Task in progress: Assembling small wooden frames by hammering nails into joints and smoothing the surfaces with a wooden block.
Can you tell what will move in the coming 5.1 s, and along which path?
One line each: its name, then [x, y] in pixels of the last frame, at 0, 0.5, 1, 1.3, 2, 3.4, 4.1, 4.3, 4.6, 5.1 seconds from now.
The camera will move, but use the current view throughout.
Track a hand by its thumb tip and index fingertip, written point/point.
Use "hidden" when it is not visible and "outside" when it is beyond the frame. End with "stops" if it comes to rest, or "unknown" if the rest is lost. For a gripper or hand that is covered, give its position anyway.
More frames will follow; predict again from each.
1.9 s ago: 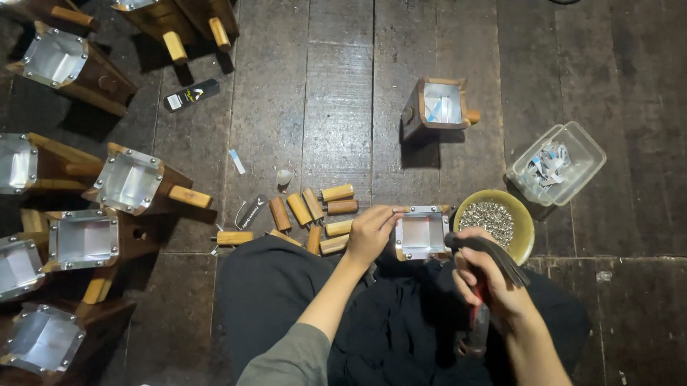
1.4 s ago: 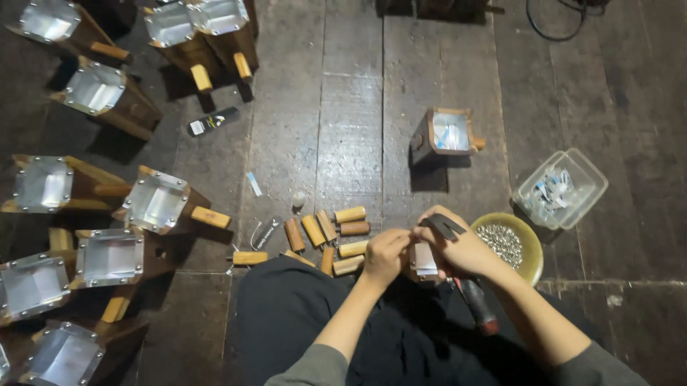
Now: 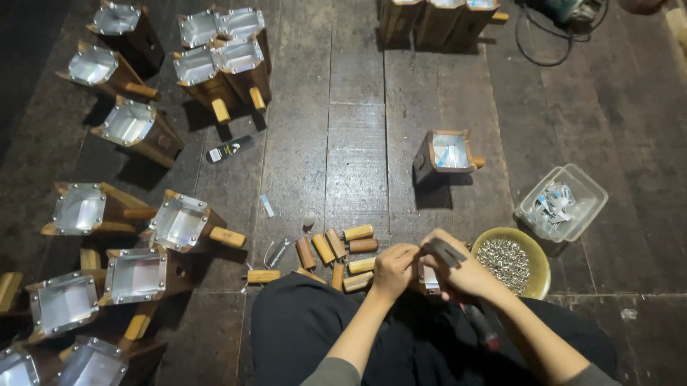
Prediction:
claw hammer with red and black handle: [462, 292] hidden hidden hidden hidden hidden hidden hidden outside outside
left hand: [418, 254]/[424, 254] [421, 259]/[425, 253] [420, 262]/[430, 248] [418, 253]/[424, 252] [421, 258]/[438, 258] [416, 256]/[405, 253] stops
right hand: [430, 255]/[426, 246] [410, 365]/[405, 347] [492, 271]/[504, 268] [488, 269]/[492, 264] [489, 268]/[496, 264] [489, 281]/[493, 278] [499, 245]/[505, 243] [490, 246]/[497, 240] [459, 254]/[463, 253] [428, 259]/[427, 260]

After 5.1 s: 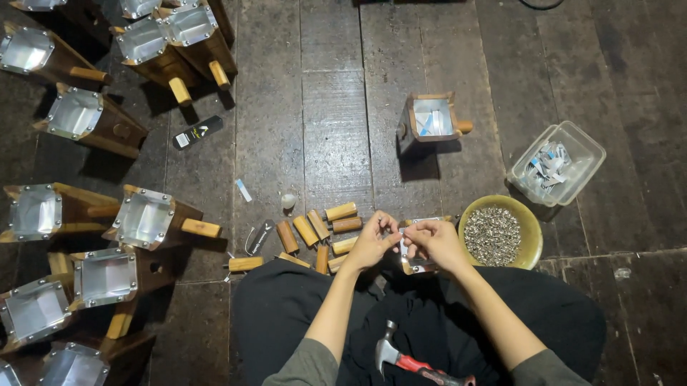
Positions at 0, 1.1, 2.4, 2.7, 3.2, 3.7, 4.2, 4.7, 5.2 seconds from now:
left hand: [403, 234]/[385, 227] [399, 236]/[381, 230] [367, 224]/[363, 219] [367, 227]/[366, 221] [370, 232]/[370, 224] [394, 241]/[387, 236] [366, 227]/[365, 227] [284, 215]/[289, 230] [298, 232]/[283, 229]
right hand: [410, 232]/[410, 233] [429, 268]/[439, 276] [380, 333]/[377, 325] [392, 332]/[392, 327] [378, 335]/[374, 327] [374, 337]/[374, 333] [372, 319]/[371, 310] [376, 296]/[373, 289] [371, 297]/[366, 285]

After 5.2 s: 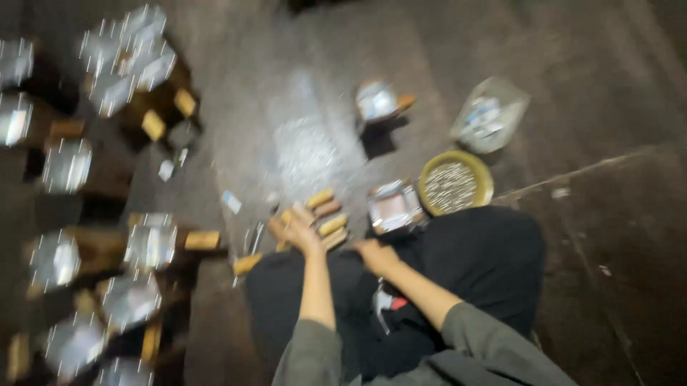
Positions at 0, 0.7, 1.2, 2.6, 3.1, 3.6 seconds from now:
claw hammer with red and black handle: [399, 303] [399, 303] [399, 303] hidden hidden [354, 215]
left hand: [290, 216]/[277, 216] [305, 208]/[307, 214] [313, 203]/[312, 206] [358, 195]/[357, 191] [360, 186]/[357, 184] [307, 219]/[304, 217]
right hand: [362, 257]/[357, 249] [341, 249]/[334, 243] [338, 247]/[344, 239] [409, 223]/[410, 220] [361, 246]/[356, 244] [352, 214]/[339, 219]

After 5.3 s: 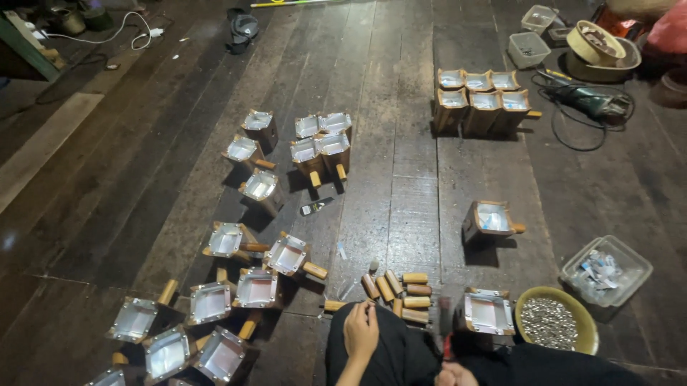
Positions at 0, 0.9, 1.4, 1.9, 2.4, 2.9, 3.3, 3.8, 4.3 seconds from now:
claw hammer with red and black handle: hidden hidden outside outside [538, 367] [501, 315] [502, 320] outside outside
left hand: [373, 311]/[372, 306] outside [472, 309]/[473, 304] [468, 296]/[471, 291] [472, 299]/[474, 291] [472, 296]/[476, 292] [474, 298]/[476, 293] [491, 305]/[484, 286] [472, 298]/[478, 299]

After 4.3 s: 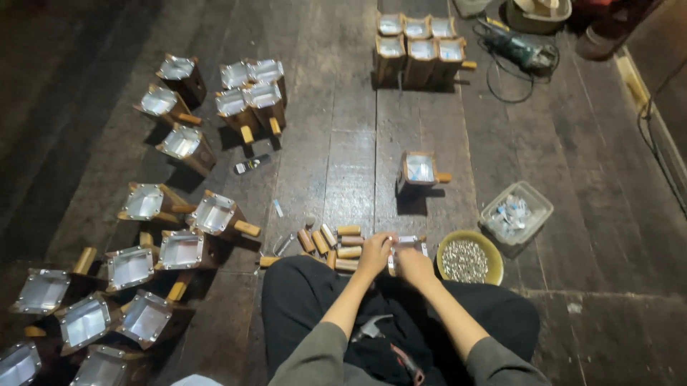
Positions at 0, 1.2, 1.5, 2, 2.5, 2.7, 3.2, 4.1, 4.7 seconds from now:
claw hammer with red and black handle: [395, 351] [395, 351] [395, 351] [395, 351] [395, 351] [395, 351] [399, 355] [408, 273] [409, 265]
left hand: [391, 238]/[396, 239] [307, 264]/[307, 271] [305, 259]/[304, 270] [306, 259]/[305, 269] [306, 261]/[305, 272] [305, 262]/[305, 273] [404, 285]/[375, 237] [406, 279]/[377, 247] [400, 282]/[376, 246]
right hand: [401, 264]/[401, 260] [410, 251]/[419, 252] [392, 241]/[394, 244] [385, 246]/[392, 252] [389, 241]/[397, 250] [402, 247]/[405, 259] [406, 374]/[403, 367] [412, 292]/[412, 271] [410, 285]/[412, 262]

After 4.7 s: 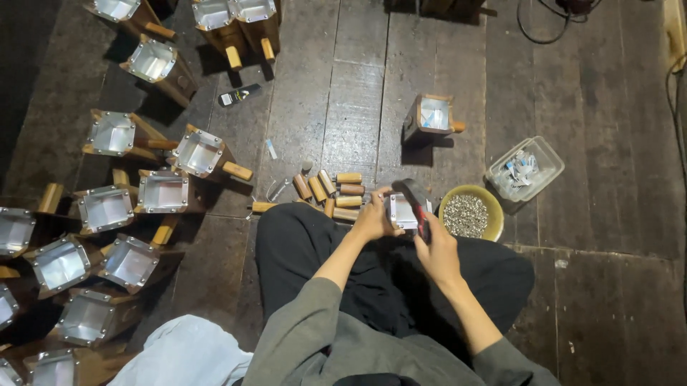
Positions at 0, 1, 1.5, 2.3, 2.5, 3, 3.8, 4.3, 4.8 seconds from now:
claw hammer with red and black handle: [421, 220] [439, 272] [408, 268] [405, 264] [404, 263] stops
wooden frame with metal tray top: [406, 212] [410, 205] [416, 210] [294, 255] [301, 268] [347, 274] [335, 253] [339, 261] [337, 265]
light wooden handle with screw: [346, 214] [346, 214] [346, 214] [346, 214] [353, 210] [460, 242] [384, 287] [385, 294] [385, 302]
left hand: [407, 235]/[385, 196] [387, 228]/[383, 220] [413, 238]/[394, 183] [267, 251]/[285, 241] [252, 278]/[276, 259] [301, 253]/[343, 230] [306, 263]/[325, 230] [329, 290]/[321, 220] [334, 297]/[319, 234]
right hand: [418, 239]/[423, 217] [429, 276]/[430, 271] [409, 259]/[421, 258] [352, 216]/[352, 206] [359, 221]/[362, 207] [448, 254]/[466, 237] [387, 305]/[388, 277] [383, 305]/[383, 277] [375, 316]/[379, 289]

